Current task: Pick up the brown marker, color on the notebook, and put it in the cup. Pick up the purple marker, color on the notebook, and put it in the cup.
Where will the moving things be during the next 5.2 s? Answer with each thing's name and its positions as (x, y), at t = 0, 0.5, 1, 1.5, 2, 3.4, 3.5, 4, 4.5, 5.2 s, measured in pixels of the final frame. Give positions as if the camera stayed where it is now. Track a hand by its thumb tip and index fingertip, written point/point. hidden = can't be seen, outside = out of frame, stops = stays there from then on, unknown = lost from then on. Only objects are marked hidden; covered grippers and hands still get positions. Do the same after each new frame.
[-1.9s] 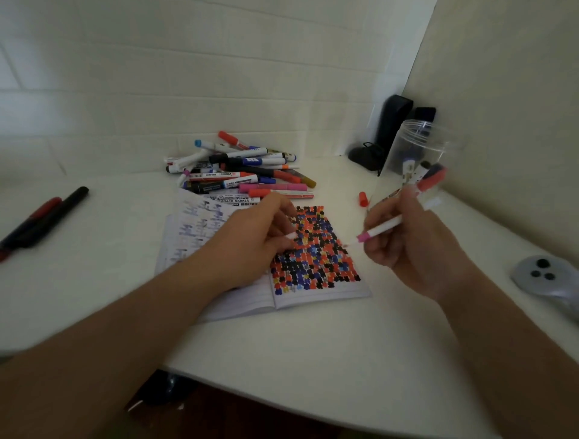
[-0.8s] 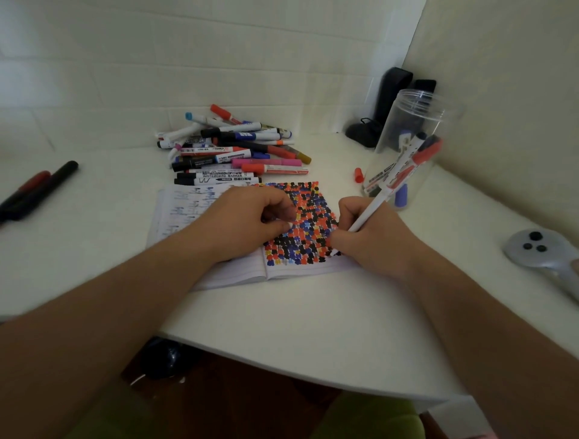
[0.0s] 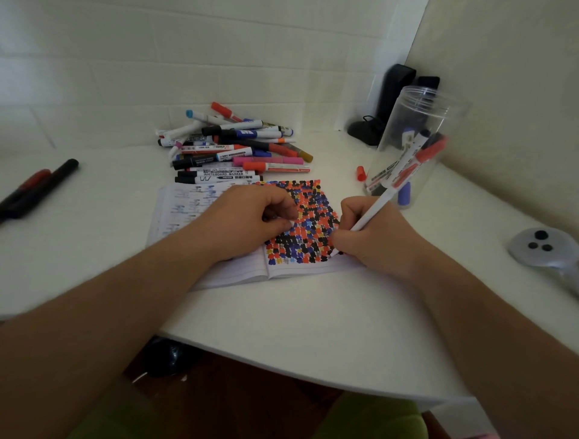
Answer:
thin white marker with pink band: (369, 213) (370, 212) (366, 203) (346, 208) (343, 207) (423, 145) (405, 164) stops
white marker with black cap: (216, 177) (216, 177) (216, 177) (216, 177) (216, 177) (216, 177) (216, 177) (216, 177) (234, 172) (303, 182)
left hand: (291, 223)/(297, 216) (292, 223)/(298, 216) (300, 217)/(303, 200) (299, 222)/(303, 192) (291, 217)/(299, 193) (301, 205)/(302, 209) (301, 205)/(302, 209) (298, 213)/(289, 202) (225, 178)/(218, 173) (288, 191)/(284, 186)
right hand: (333, 237)/(355, 235) (333, 236)/(355, 234) (329, 206)/(339, 208) (340, 208)/(326, 208) (331, 205)/(333, 211) (445, 88)/(434, 98) (430, 93)/(429, 133) (323, 165)/(311, 148) (307, 187)/(301, 173) (316, 182)/(309, 180)

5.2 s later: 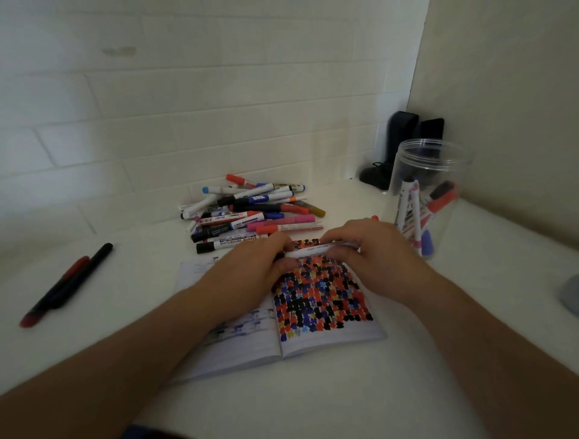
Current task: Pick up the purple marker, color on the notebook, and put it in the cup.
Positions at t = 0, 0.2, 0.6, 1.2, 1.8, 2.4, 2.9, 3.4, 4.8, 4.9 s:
white marker with black cap: (309, 251) (308, 251) (298, 268) (363, 238) (394, 280) (390, 281) (390, 280) (390, 279) (342, 281) (337, 274)
left hand: (297, 258)/(294, 251) (293, 262)/(288, 249) (297, 277)/(287, 257) (301, 279)/(286, 269) (308, 305)/(303, 292) (306, 315)/(302, 300) (306, 315)/(302, 299) (305, 315)/(302, 299) (302, 290)/(313, 279) (296, 281)/(308, 268)
right hand: (325, 246)/(318, 242) (329, 246)/(316, 236) (292, 267)/(297, 270) (342, 231)/(349, 238) (347, 299)/(363, 298) (357, 296)/(377, 301) (358, 297)/(380, 301) (355, 297)/(377, 301) (370, 262)/(335, 271) (364, 251)/(344, 262)

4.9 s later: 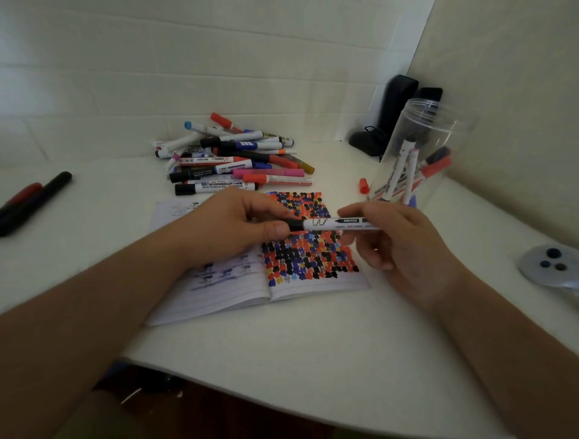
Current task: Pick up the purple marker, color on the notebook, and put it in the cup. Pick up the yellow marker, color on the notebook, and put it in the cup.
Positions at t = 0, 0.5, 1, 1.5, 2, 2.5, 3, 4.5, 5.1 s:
white marker with black cap: (333, 224) (325, 236) (324, 233) (497, 85) (422, 166) (420, 170) stops
white marker with red cap: (277, 180) (277, 180) (277, 180) (277, 180) (277, 180) (277, 180) (280, 178) (309, 225) (401, 202)
left hand: (290, 228)/(303, 216) (279, 247)/(286, 233) (281, 228)/(291, 219) (294, 232)/(293, 226) (293, 233)/(294, 227) (282, 224)/(285, 217) (266, 178)/(261, 165) (294, 222)/(290, 219) (306, 246)/(302, 230)
right hand: (362, 205)/(339, 213) (338, 236)/(328, 229) (331, 234)/(327, 232) (486, 100)/(562, 7) (429, 123)/(430, 138) (374, 137)/(377, 122) (318, 186)/(311, 172) (284, 228)/(300, 209) (366, 195)/(384, 215)

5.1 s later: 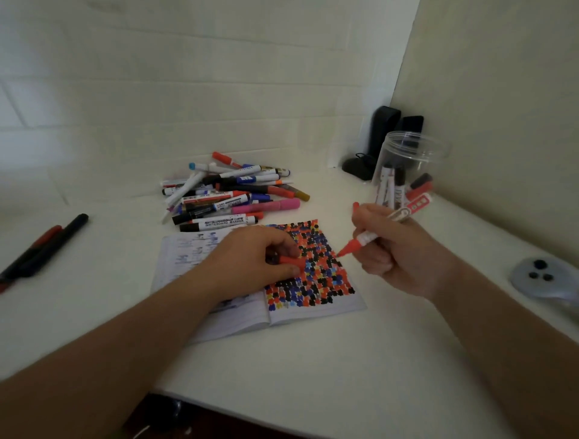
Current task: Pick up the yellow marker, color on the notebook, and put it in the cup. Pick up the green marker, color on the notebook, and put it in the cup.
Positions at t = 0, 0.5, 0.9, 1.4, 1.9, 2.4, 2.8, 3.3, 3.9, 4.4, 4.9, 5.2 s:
white marker with red cap: (385, 225) (374, 255) (369, 257) (370, 258) (370, 258) (371, 255) (360, 250) (330, 251) (322, 251) (180, 181) (1, 242) (9, 242)
left hand: (302, 270)/(298, 255) (303, 271)/(299, 259) (304, 270)/(298, 258) (304, 271)/(299, 258) (303, 271)/(299, 258) (299, 262)/(302, 253) (296, 255)/(304, 249) (293, 245)/(300, 252) (295, 251)/(302, 240) (178, 203)/(180, 191) (17, 241)/(10, 241) (93, 215)/(96, 214)
right hand: (351, 221)/(369, 238) (348, 270)/(369, 267) (343, 270)/(363, 271) (338, 271)/(363, 271) (339, 271)/(363, 273) (342, 268)/(363, 268) (332, 248)/(345, 257) (345, 234)/(322, 241) (337, 235)/(312, 242) (317, 252)/(313, 230) (313, 257)/(307, 238) (311, 256)/(305, 237)

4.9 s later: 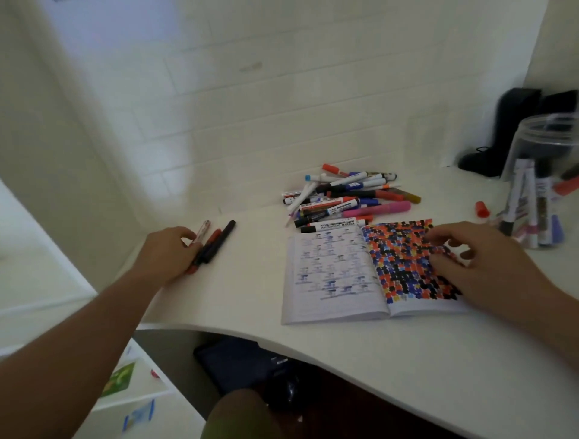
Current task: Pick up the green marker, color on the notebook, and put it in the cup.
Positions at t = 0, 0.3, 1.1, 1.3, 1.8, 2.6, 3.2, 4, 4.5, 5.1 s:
white marker with red cap: (198, 238) (202, 237) (213, 235) stops
black and white marker with barcode: (326, 213) (326, 213) (376, 203) (422, 243) (422, 257) (473, 254) (535, 244) (509, 255) stops
left hand: (200, 239)/(195, 239) (243, 220)/(243, 220) (365, 213)/(365, 207) (419, 245)/(422, 241) (406, 266)/(403, 253) (412, 256)/(403, 247) (411, 269)/(406, 256) stops
right hand: (430, 257)/(422, 238) (428, 257)/(420, 238) (440, 240)/(434, 212) (426, 247)/(424, 222) (416, 260)/(410, 254) (432, 247)/(456, 253) (474, 269)/(485, 263) (465, 272)/(494, 275) (467, 272)/(495, 275) (469, 270)/(499, 273)

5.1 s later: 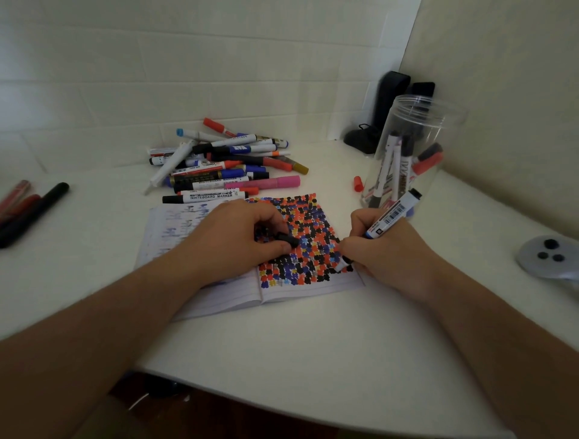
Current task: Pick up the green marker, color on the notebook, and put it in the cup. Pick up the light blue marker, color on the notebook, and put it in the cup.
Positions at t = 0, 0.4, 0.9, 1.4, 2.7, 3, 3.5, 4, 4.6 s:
black and white marker with barcode: (378, 228) (376, 231) (375, 221) (327, 224) (81, 193) (79, 208) (56, 208) stops
thick white marker with white cap: (170, 164) (170, 164) (170, 164) (170, 164) (170, 164) (170, 164) (173, 160) (157, 156) (370, 219)
left hand: (292, 246)/(287, 232) (292, 246)/(286, 232) (285, 235)/(298, 218) (287, 235)/(300, 216) (90, 202)/(76, 218) (83, 214)/(66, 207) (169, 177)/(157, 169) (113, 155)/(118, 171) (329, 226)/(330, 226)
right hand: (343, 245)/(367, 249) (343, 249)/(368, 251) (338, 218)/(343, 224) (355, 208)/(320, 214) (273, 274)/(262, 242) (262, 287)/(250, 259) (284, 252)/(269, 228) (289, 245)/(271, 226) (330, 207)/(334, 214)

